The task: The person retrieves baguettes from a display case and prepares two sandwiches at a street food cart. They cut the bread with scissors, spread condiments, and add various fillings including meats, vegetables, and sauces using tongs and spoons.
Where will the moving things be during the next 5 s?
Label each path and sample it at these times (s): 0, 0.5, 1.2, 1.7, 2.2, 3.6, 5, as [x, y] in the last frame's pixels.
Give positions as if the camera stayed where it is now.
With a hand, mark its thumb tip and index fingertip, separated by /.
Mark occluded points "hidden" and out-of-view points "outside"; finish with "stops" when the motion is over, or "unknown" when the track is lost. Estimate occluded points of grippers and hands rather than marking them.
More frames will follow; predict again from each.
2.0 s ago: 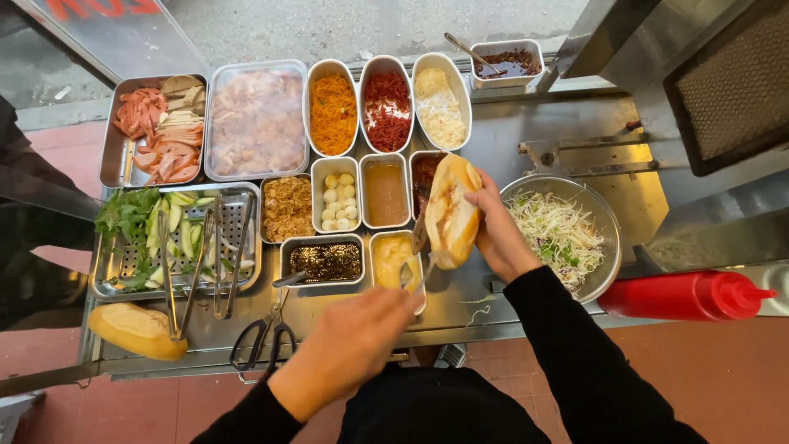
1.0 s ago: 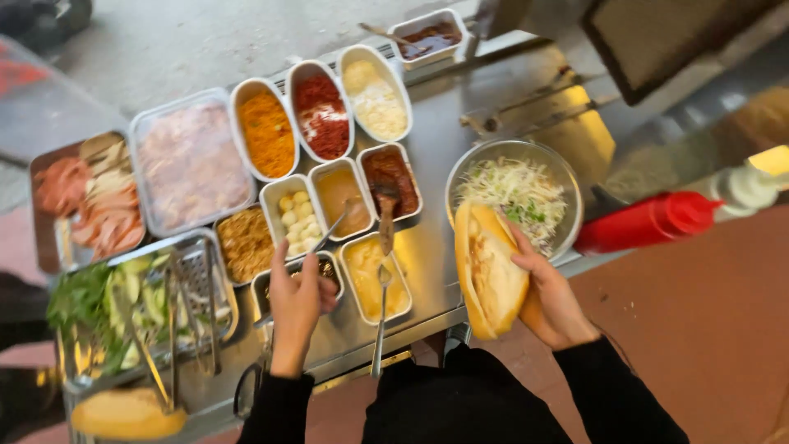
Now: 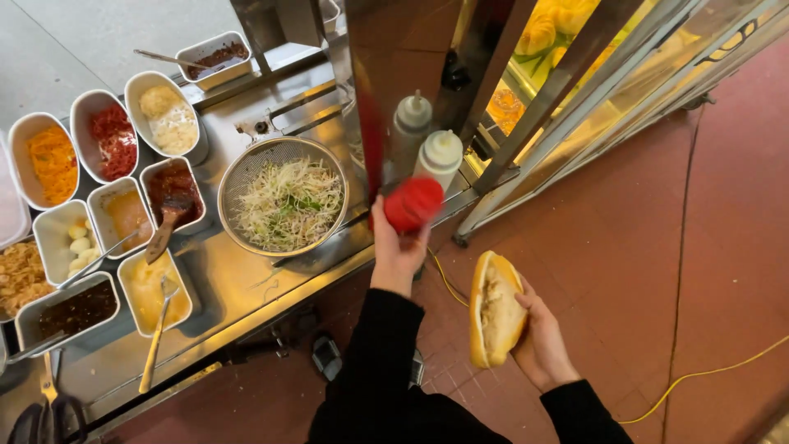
split baguette sandwich: [497, 308] [430, 295] [408, 303] [425, 313] [486, 306] [220, 296] [85, 259]
red squeeze bottle: [411, 205] [371, 232] [338, 252] [310, 253] [405, 215] [385, 194] [385, 194]
wide metal sauce ladle: [34, 349] [34, 349] [34, 349] [34, 349] [34, 349] [34, 349] [15, 333]
left hand: [384, 197]/[400, 196] [415, 248]/[360, 209] [385, 264]/[341, 226] [328, 236]/[293, 230] [373, 208]/[394, 204] [37, 365]/[22, 353] outside
right hand: [515, 295]/[507, 267] [443, 278]/[440, 249] [417, 282]/[409, 255] [443, 296]/[431, 268] [496, 295]/[494, 264] [221, 276]/[227, 239] [62, 236]/[98, 204]

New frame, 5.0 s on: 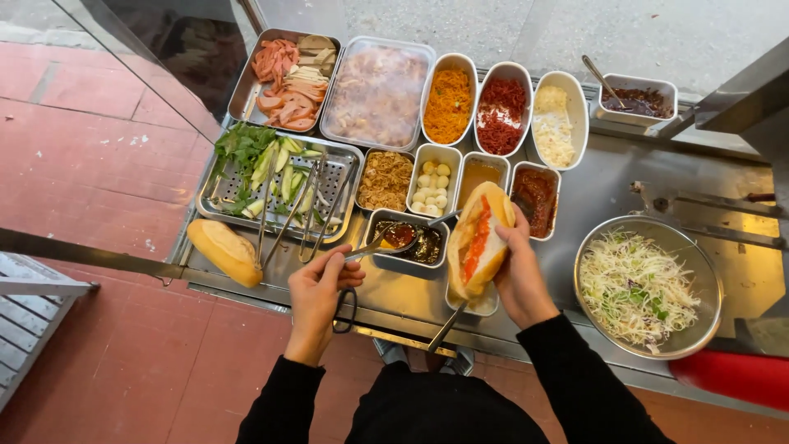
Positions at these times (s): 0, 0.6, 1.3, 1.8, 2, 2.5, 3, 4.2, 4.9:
split baguette sandwich: [478, 242] [475, 226] [497, 243] [486, 246] [471, 213] [405, 151] [394, 129] [367, 99] [366, 122]
wide metal sauce ladle: [376, 244] [447, 250] [404, 255] [397, 262] stops
metal serving tongs: [324, 212] [324, 212] [324, 212] [324, 212] [333, 189] [291, 64] [290, 50] [272, 59] [266, 74]
left hand: [340, 256]/[349, 246] [433, 295]/[439, 275] [383, 286]/[401, 272] [340, 219]/[313, 191] [329, 222]/[309, 187] [284, 93]/[275, 68] [276, 72]/[281, 62] [260, 90]/[269, 81] [262, 100]/[261, 85]
right hand: [497, 225]/[509, 200] [496, 222]/[497, 192] [526, 234]/[504, 206] [513, 233]/[492, 204] [496, 201]/[482, 175] [423, 128]/[433, 119] [408, 105]/[420, 103] [374, 74]/[393, 73] [381, 96]/[392, 92]

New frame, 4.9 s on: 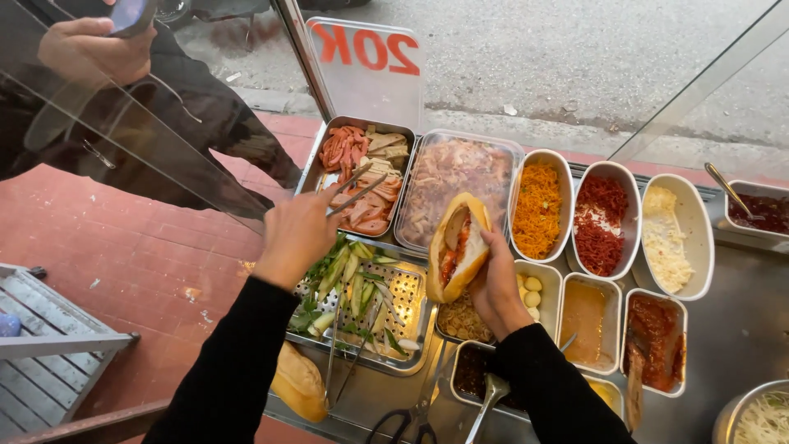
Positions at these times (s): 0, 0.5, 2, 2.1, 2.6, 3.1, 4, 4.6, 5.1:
split baguette sandwich: [457, 247] [463, 247] [459, 253] [456, 254] [453, 252] [459, 252] [449, 232] [440, 233] [429, 231]
metal serving tongs: [349, 194] [367, 176] [338, 235] [339, 231] [362, 172] [371, 137] [392, 261] [332, 165] [317, 179]
left hand: [341, 218]/[339, 198] [354, 199]/[352, 191] [323, 263]/[320, 239] [328, 262]/[324, 234] [345, 192]/[345, 179] [362, 150]/[360, 155] [363, 290]/[375, 257] [324, 189]/[311, 180] [309, 208]/[305, 196]
right hand: [482, 227]/[485, 208] [488, 228]/[488, 213] [478, 235]/[484, 215] [474, 237]/[481, 217] [473, 236]/[479, 216] [478, 233]/[483, 214] [466, 237]/[470, 204] [462, 226]/[458, 207] [449, 220]/[442, 206]

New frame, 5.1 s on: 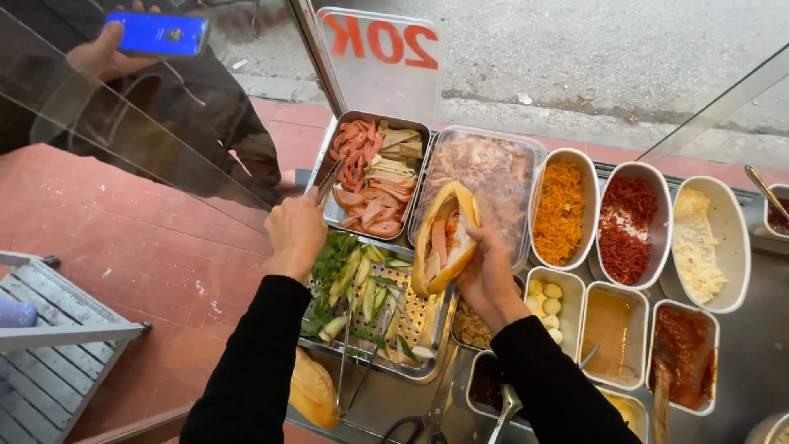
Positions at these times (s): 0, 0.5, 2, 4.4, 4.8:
split baguette sandwich: [445, 238] [432, 240] [510, 256] [631, 355] [632, 327]
metal serving tongs: [328, 184] [388, 251] [427, 256] hidden [536, 213]
left hand: [319, 210]/[314, 196] [371, 293]/[378, 263] [401, 307]/[395, 254] unknown
right hand: [467, 228]/[458, 211] [449, 235]/[452, 207] [539, 259]/[520, 233] [688, 357]/[631, 312] [673, 328]/[641, 295]

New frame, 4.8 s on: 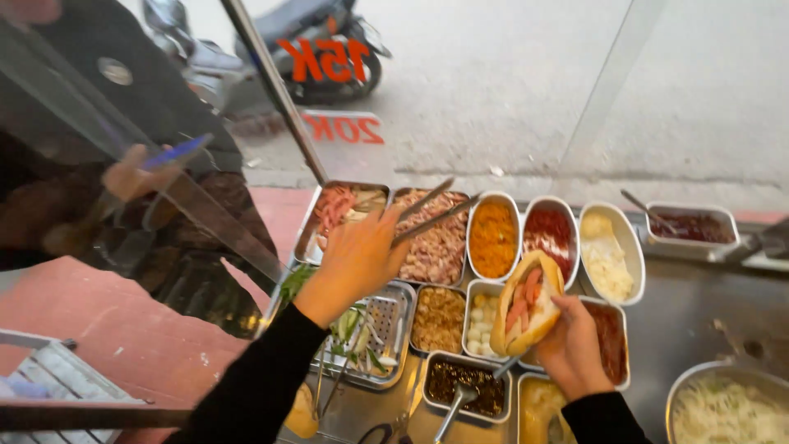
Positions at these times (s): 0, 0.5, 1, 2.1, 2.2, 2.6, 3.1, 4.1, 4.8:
split baguette sandwich: [528, 303] [484, 269] [449, 264] [477, 265] [462, 263] [448, 277] [524, 311] outside outside
metal serving tongs: [425, 212] [418, 275] [424, 263] [401, 271] [403, 288] [422, 294] [417, 247] [603, 409] outside
left hand: [412, 242]/[402, 211] [399, 304]/[405, 285] [402, 297]/[412, 273] [382, 302]/[392, 282] [381, 315]/[393, 293] [398, 315]/[411, 284] [406, 273]/[412, 247] [558, 430]/[582, 380] outside
right hand: [550, 296]/[534, 280] [492, 253]/[497, 247] [461, 254]/[470, 245] [484, 257]/[499, 252] [473, 257]/[487, 251] [467, 271]/[455, 261] [550, 308]/[534, 294] outside outside

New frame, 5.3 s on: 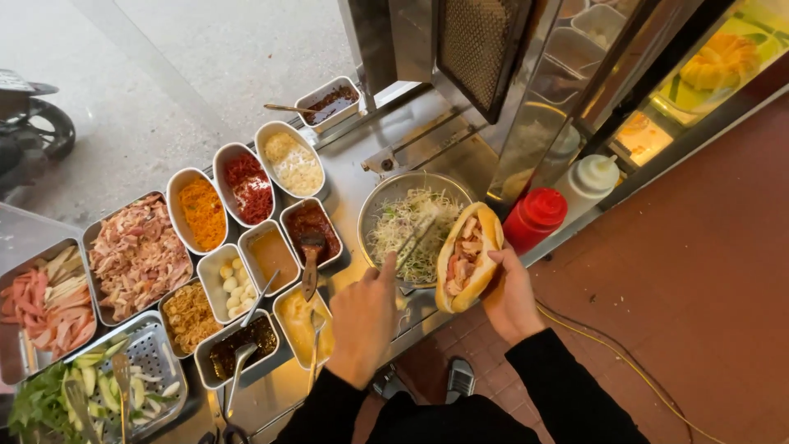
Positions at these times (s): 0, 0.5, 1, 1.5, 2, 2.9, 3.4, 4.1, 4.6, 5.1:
split baguette sandwich: [469, 258] [424, 230] [429, 238] [434, 253] [451, 254] [329, 209] [250, 194] [218, 199] [248, 192] [296, 165]
metal serving tongs: [411, 245] [380, 250] [400, 271] [399, 279] [420, 314] [194, 233] [172, 222] [186, 223] [229, 210] [252, 201]
left hand: [394, 293]/[393, 263] [364, 280]/[369, 253] [381, 321]/[377, 278] [378, 333]/[380, 289] [411, 358]/[407, 310] [204, 260]/[188, 257] [179, 250]/[175, 235] [189, 255]/[183, 231] [227, 246]/[215, 217] [254, 220]/[247, 222]
right hand: [489, 251]/[484, 230] [445, 226]/[437, 218] [447, 236]/[435, 219] [456, 241]/[433, 231] [470, 247]/[450, 233] [341, 198]/[333, 189] [247, 177]/[252, 176] [223, 188]/[221, 181] [257, 180]/[245, 177] [300, 150]/[299, 147]

